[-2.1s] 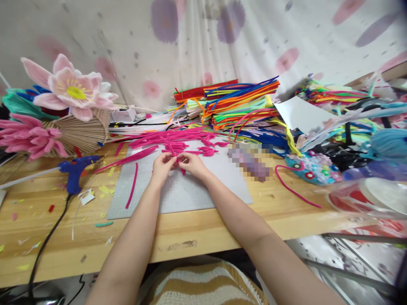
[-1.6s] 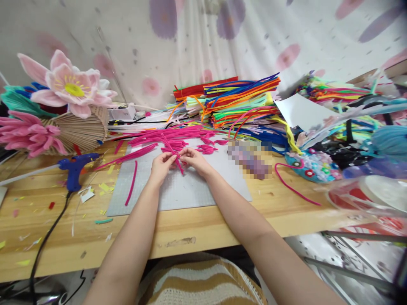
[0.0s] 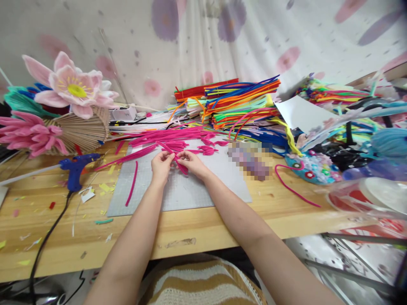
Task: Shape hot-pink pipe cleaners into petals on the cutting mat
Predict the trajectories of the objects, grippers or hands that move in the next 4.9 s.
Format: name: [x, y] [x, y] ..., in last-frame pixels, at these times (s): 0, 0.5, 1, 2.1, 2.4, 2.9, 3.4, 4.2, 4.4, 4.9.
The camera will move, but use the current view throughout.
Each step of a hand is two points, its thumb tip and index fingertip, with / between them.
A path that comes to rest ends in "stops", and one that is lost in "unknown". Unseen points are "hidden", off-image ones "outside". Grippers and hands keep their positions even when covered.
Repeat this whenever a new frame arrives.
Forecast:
hot-pink pipe cleaner petal: [177, 161] [175, 156] [177, 156] [173, 156] [170, 155] [172, 153] [175, 156] [176, 157] [179, 155] [182, 158]
left hand: [176, 153]/[172, 153] [176, 151]/[173, 155] [177, 151]/[175, 157] [174, 150]/[169, 157] [169, 146]/[162, 152] [173, 144]/[172, 147] [182, 155]/[176, 158] [183, 152]/[182, 154] [183, 150]/[183, 156] [187, 165]/[187, 162]
right hand: [176, 160]/[178, 158] [177, 157]/[179, 161] [179, 153]/[181, 159] [174, 157]/[177, 164] [173, 159]/[175, 168] [174, 158]/[175, 167] [178, 144]/[178, 148] [174, 147]/[178, 151] [176, 143]/[182, 148] [176, 150]/[186, 152]

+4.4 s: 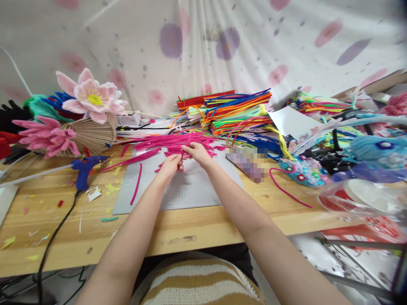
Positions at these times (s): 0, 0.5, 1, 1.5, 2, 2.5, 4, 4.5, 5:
left hand: [186, 153]/[185, 158] [189, 167]/[189, 164] [189, 160]/[187, 164] [187, 158]/[188, 161] [184, 161]/[187, 166] [189, 157]/[190, 161] [186, 154]/[185, 152] [189, 150]/[191, 149] [187, 155]/[188, 154]
right hand: [179, 147]/[184, 151] [179, 152]/[188, 155] [179, 153]/[187, 157] [179, 155]/[186, 155] [183, 154]/[190, 154] [183, 157]/[188, 157] [186, 151]/[185, 151] [189, 139]/[190, 142] [187, 141]/[186, 143]

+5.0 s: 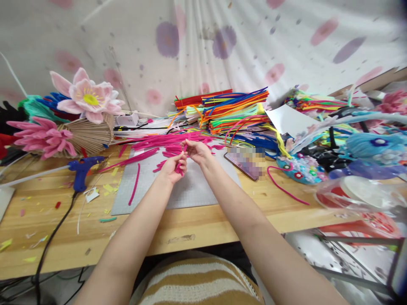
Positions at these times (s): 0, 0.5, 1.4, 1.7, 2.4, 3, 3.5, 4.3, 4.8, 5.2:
hot-pink pipe cleaner petal: [181, 161] [182, 163] [178, 161] [179, 160] [179, 156] [181, 144] [174, 158] [180, 150] [175, 152] [174, 161]
left hand: [185, 155]/[186, 154] [184, 154]/[187, 153] [178, 156]/[180, 156] [182, 157]/[180, 155] [181, 150]/[179, 150] [183, 148]/[181, 151] [178, 149]/[180, 149] [181, 153]/[182, 156] [176, 152]/[178, 152] [174, 151]/[174, 151]
right hand: [185, 141]/[184, 143] [182, 149]/[178, 153] [180, 150]/[178, 151] [182, 153]/[180, 150] [180, 146]/[184, 146] [179, 145]/[186, 144] [186, 138]/[188, 127] [182, 150]/[185, 151] [177, 151]/[180, 152] [175, 158]/[176, 162]

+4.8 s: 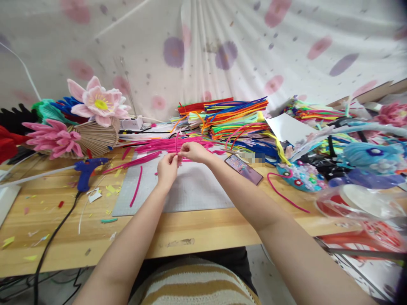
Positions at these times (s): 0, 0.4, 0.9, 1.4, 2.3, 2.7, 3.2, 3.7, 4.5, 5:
hot-pink pipe cleaner petal: [177, 156] [176, 164] [184, 165] [186, 164] [181, 166] [177, 166] [179, 167] [176, 166] [177, 162] [181, 165]
left hand: [178, 156]/[180, 155] [177, 154]/[176, 154] [173, 152]/[174, 144] [182, 160]/[180, 159] [182, 162]/[182, 162] [182, 162]/[180, 164] [182, 163]/[181, 164] [180, 161]/[180, 161] [180, 161]/[179, 163] [187, 168]/[184, 170]
right hand: [179, 154]/[182, 156] [177, 162]/[178, 165] [180, 162]/[182, 164] [185, 156]/[185, 159] [178, 160]/[177, 161] [176, 160]/[176, 161] [178, 160]/[179, 160] [178, 159]/[180, 163] [178, 160]/[177, 162] [181, 157]/[177, 155]

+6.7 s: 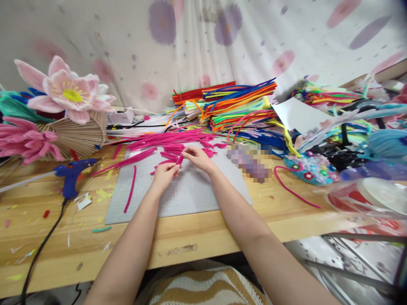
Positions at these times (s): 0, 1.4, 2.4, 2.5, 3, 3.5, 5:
hot-pink pipe cleaner petal: [180, 161] [176, 162] [172, 167] [172, 167] [177, 165] stops
right hand: [181, 154]/[183, 157] [178, 159]/[181, 162] [175, 159]/[174, 158] [176, 159]/[175, 159] [178, 157]/[181, 160] [178, 157]/[182, 164] [178, 157]/[178, 164]

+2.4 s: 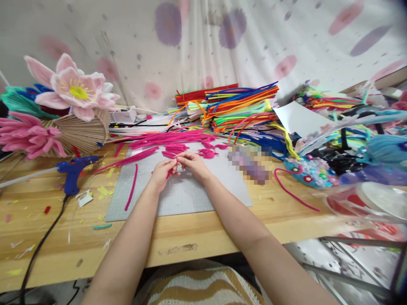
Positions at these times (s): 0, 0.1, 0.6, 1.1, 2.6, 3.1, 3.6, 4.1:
hot-pink pipe cleaner petal: [174, 166] [174, 166] [178, 164] [178, 163] [178, 162] [177, 162] [178, 160] [180, 160]
right hand: [178, 158]/[176, 157] [178, 158]/[176, 159] [180, 157]/[183, 159] [180, 157]/[184, 164] [180, 157]/[180, 163] stops

